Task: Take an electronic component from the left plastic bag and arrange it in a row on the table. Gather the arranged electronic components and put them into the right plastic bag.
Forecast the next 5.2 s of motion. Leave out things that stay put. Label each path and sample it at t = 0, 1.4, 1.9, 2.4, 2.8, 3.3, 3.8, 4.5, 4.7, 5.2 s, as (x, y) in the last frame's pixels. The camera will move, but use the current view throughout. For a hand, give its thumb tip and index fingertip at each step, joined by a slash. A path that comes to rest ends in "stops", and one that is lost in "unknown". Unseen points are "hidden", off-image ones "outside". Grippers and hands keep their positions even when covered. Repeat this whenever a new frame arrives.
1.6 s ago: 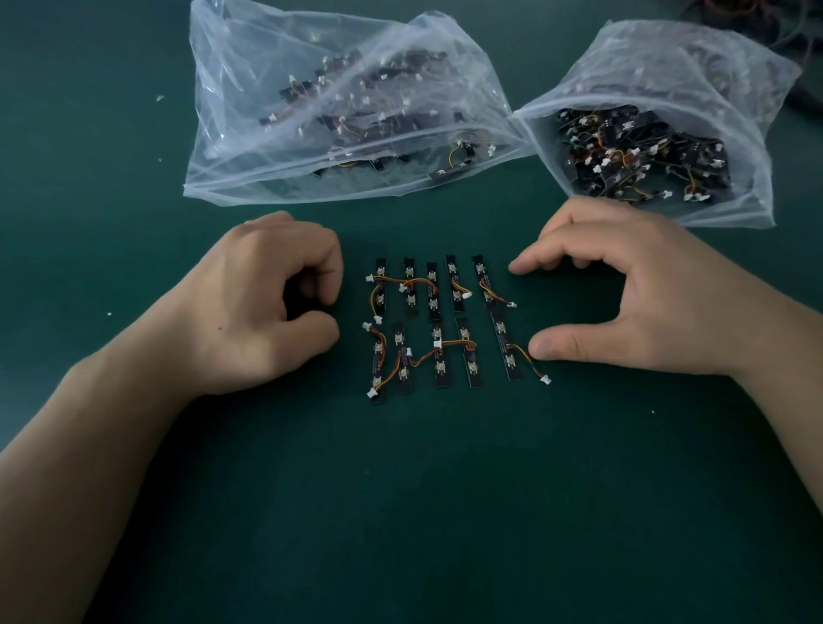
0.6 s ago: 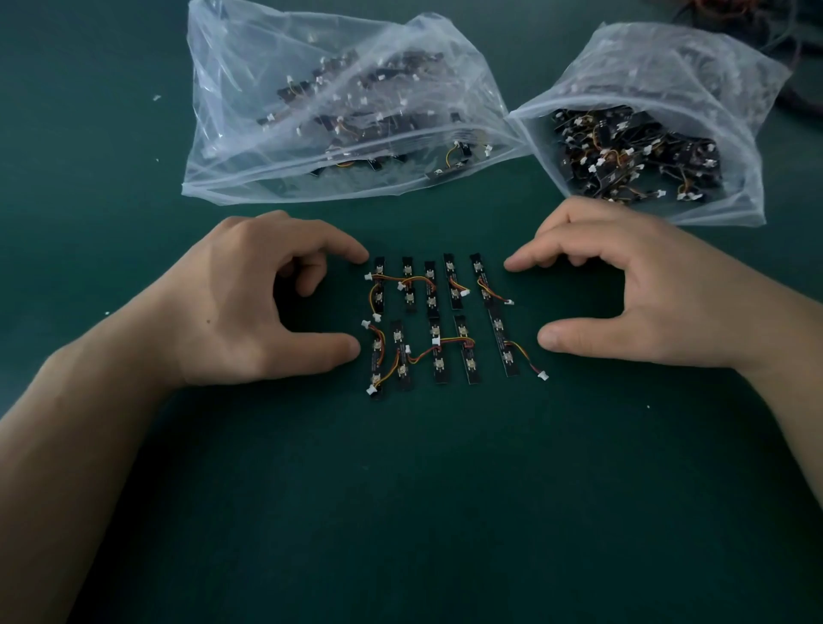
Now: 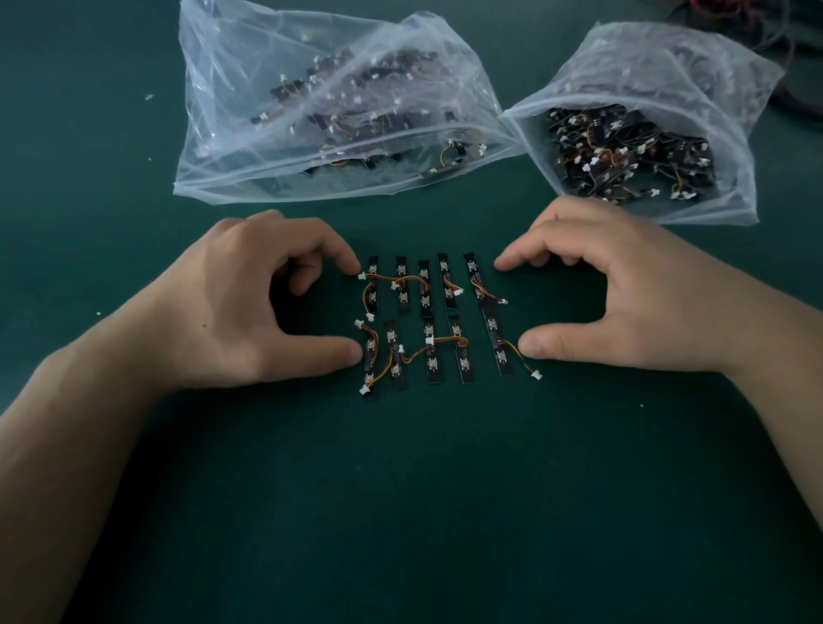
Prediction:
bunch of black wired circuit strips: (427, 319) (443, 309) (446, 308) (446, 307) (456, 301) (456, 295) (455, 291) (449, 283) (447, 279) (484, 223)
left hand: (359, 361)/(357, 283) (424, 318)/(437, 284) (425, 310)/(435, 294) (427, 305)/(444, 277) (439, 297)/(434, 286) (447, 309)/(448, 293) (443, 303)/(445, 287) (435, 288)/(440, 276) (432, 285)/(439, 263) (419, 279)/(417, 213)
right hand: (527, 356)/(494, 275) (474, 342)/(451, 281) (456, 337)/(451, 300) (457, 338)/(444, 288) (452, 332)/(444, 267) (457, 312)/(459, 285) (463, 303)/(447, 276) (453, 300)/(446, 271) (454, 287)/(468, 269) (498, 220)/(504, 219)

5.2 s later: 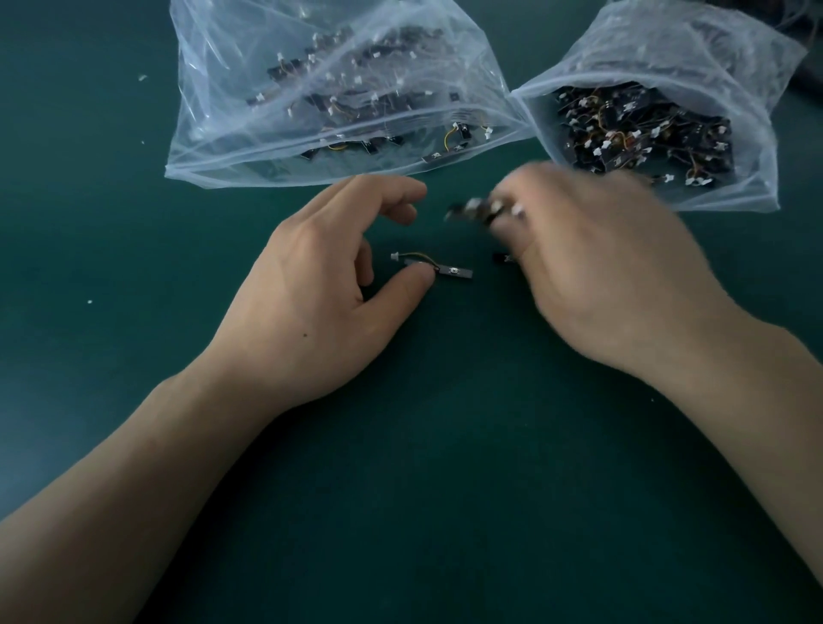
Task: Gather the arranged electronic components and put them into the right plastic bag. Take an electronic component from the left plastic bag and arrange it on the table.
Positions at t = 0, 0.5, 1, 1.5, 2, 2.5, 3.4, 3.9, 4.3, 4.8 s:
large clear zip bag of components: (338, 91) (338, 91) (338, 91) (338, 91) (338, 91) (338, 91) (338, 91) (333, 80) (336, 76) (325, 105)
bunch of black wired circuit strips: (489, 210) (626, 153) hidden hidden hidden hidden hidden hidden hidden hidden
black circuit strip with orange wire: (440, 269) (433, 267) (415, 234) (437, 269) (576, 208) hidden hidden hidden hidden hidden
black circuit strip with orange wire: (505, 259) (505, 259) (451, 244) (484, 264) (580, 214) hidden hidden hidden hidden hidden
left hand: (421, 269)/(418, 199) (407, 275)/(430, 258) (393, 241)/(400, 241) (378, 251)/(411, 228) (396, 262)/(423, 253) (394, 261)/(422, 231) (415, 156)/(374, 86) (414, 157)/(403, 114) (434, 112)/(405, 115) (404, 232)/(412, 163)
right hand: (504, 207)/(509, 206) (508, 214)/(560, 218) (467, 245)/(488, 246) (455, 260)/(456, 254) (596, 224)/(592, 210) (633, 149)/(610, 133) (439, 221)/(438, 198) (434, 224)/(440, 209) (433, 224)/(430, 204) (460, 209)/(456, 160)

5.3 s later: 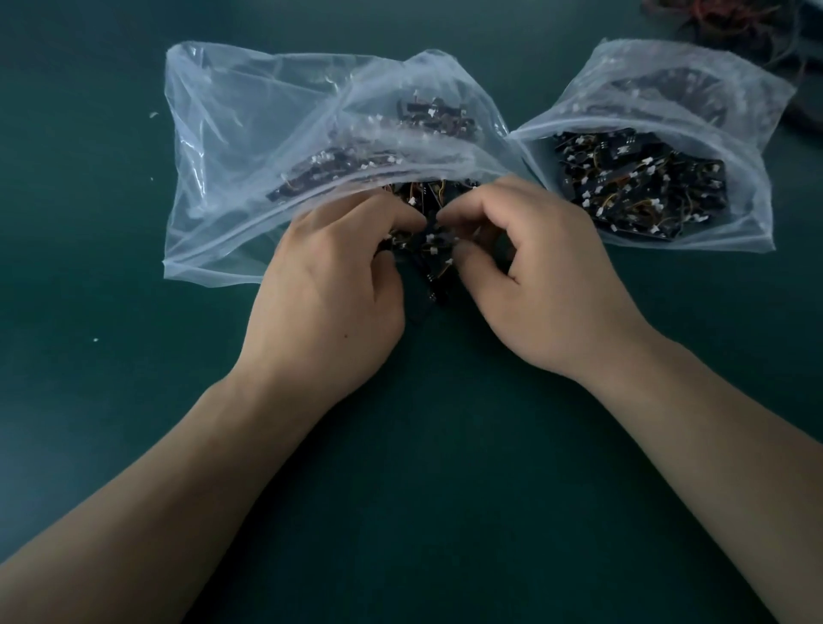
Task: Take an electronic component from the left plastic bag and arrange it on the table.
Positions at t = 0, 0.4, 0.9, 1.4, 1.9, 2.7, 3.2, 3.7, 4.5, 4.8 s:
black circuit strip with orange wire: hidden hidden (493, 250) (490, 244) (489, 240) (488, 261) (516, 263) (515, 284) (525, 289) (525, 289)
black circuit strip with orange wire: hidden hidden (405, 253) (424, 247) (428, 255) (426, 285) (441, 289) (469, 305) stops
left hand: (367, 264)/(412, 223) (430, 281)/(445, 252) (382, 242)/(377, 242) (405, 250)/(415, 235) (400, 255)/(416, 248) (415, 286)/(431, 278) (422, 286)/(437, 289) (400, 287)/(419, 234) (436, 300)/(431, 291) (401, 289)/(416, 280)
right hand: (467, 247)/(443, 226) (470, 262)/(441, 247) (479, 256)/(457, 243) (477, 250)/(462, 232) (469, 243)/(466, 245) (480, 287)/(474, 260) (485, 278)/(483, 273) (481, 293)/(479, 286) (474, 292)/(465, 283) (522, 244)/(486, 244)

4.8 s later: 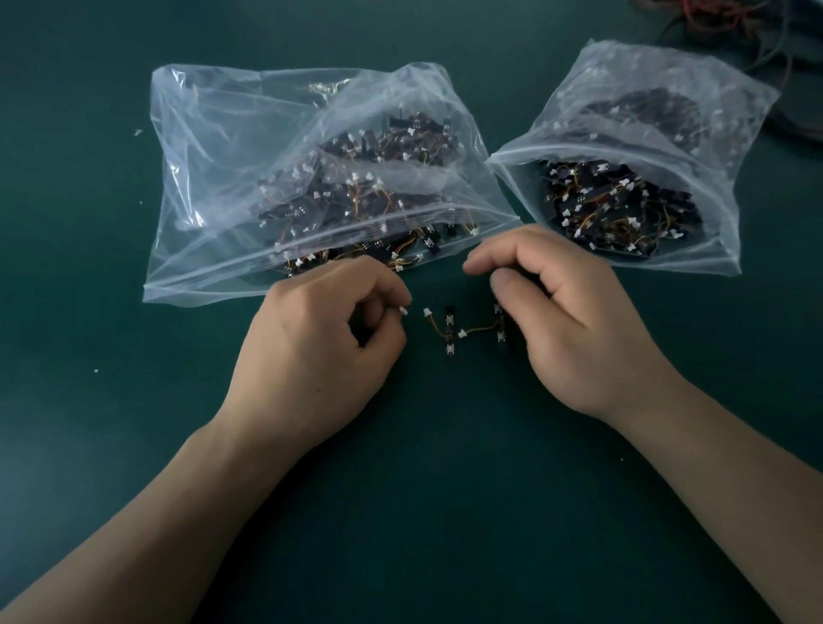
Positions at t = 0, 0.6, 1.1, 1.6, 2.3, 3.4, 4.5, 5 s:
black circuit strip with orange wire: (500, 327) (500, 322) (460, 363) (462, 394) (454, 399) (451, 414) (430, 431) (448, 449)
black circuit strip with orange wire: (450, 332) (450, 332) (435, 360) (427, 390) (427, 390) (423, 414) (418, 420) (423, 424)
black circuit strip with orange wire: (370, 324) (378, 324) (385, 350) (387, 375) (388, 399) (387, 418) (381, 447) (381, 447)
left hand: (386, 314)/(399, 307) (398, 320)/(394, 310) (402, 351)/(413, 350) (359, 339)/(365, 339) (375, 379)/(391, 367) (385, 385)/(414, 382) (384, 370)/(413, 383) (375, 390)/(414, 392)
right hand: (499, 271)/(465, 270) (501, 320)/(488, 302) (457, 363)/(435, 340) (454, 386)/(454, 375) (460, 364)/(451, 361) (445, 392)/(446, 374) (429, 407)/(433, 388) (442, 423)/(435, 404)

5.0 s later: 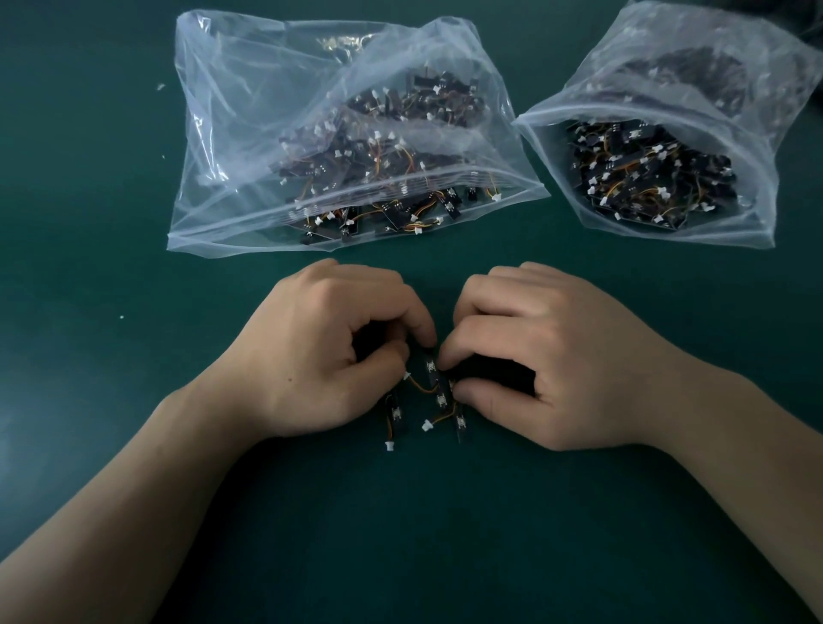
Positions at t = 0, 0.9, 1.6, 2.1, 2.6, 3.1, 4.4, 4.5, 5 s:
black circuit strip with orange wire: (436, 382) (438, 390) (424, 394) (429, 397) stops
black circuit strip with orange wire: hidden hidden hidden hidden hidden hidden (488, 329) (488, 329) (490, 346)
left hand: (390, 348)/(428, 351) (433, 335)/(439, 334) (429, 358)/(436, 338) (426, 360)/(436, 339) (418, 315)/(423, 301) (388, 282)/(415, 262) (404, 302)/(426, 300) stops
right hand: (454, 383)/(448, 366) (462, 374)/(453, 362) (461, 369)/(454, 362) (460, 367)/(452, 361) (460, 366)/(455, 362) (448, 327)/(444, 239) (521, 261)/(487, 258) (507, 287)/(469, 276) (525, 335)/(453, 330)

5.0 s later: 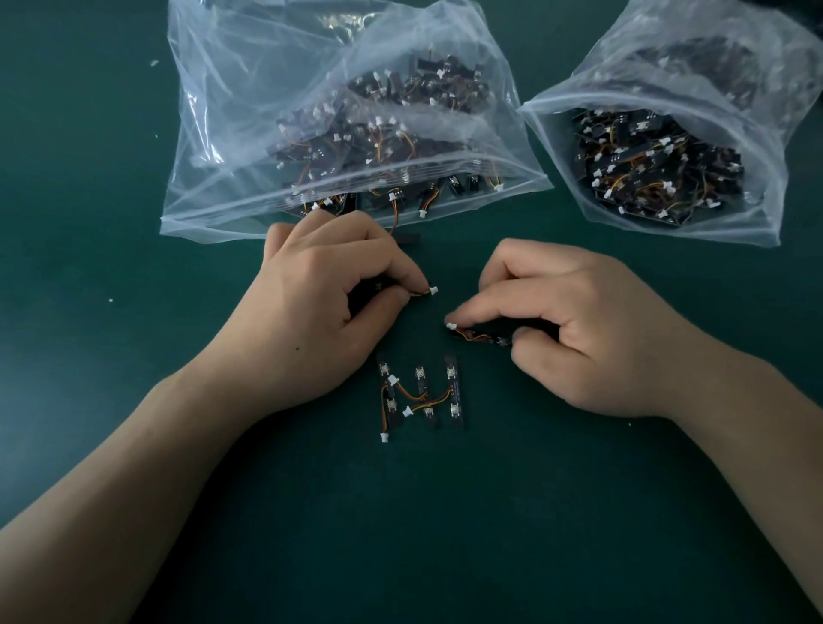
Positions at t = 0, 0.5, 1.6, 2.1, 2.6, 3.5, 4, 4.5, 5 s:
black circuit strip with orange wire: (489, 338) (496, 358) (512, 369) (494, 391) (477, 392) stops
black circuit strip with orange wire: (383, 286) (383, 286) (385, 286) (384, 285) (384, 286) (384, 285) (409, 260) (386, 253) (391, 251)
black circuit strip with orange wire: (404, 239) (404, 239) (404, 239) (404, 239) (404, 239) (404, 239) (429, 277) (424, 273) (437, 267)
left hand: (403, 291)/(422, 290) (403, 291)/(422, 290) (401, 292)/(421, 291) (404, 292)/(424, 291) (404, 292)/(424, 291) (402, 290)/(422, 289) (393, 247)/(406, 245) (384, 231)/(386, 222) (381, 238)/(389, 180)
right hand: (525, 328)/(451, 322) (487, 375)/(484, 346) (512, 372)/(548, 351) (496, 370)/(493, 375) (483, 371)/(461, 363) (477, 370)/(467, 378) (489, 313)/(461, 289) (496, 308)/(453, 285) (495, 310)/(476, 280)

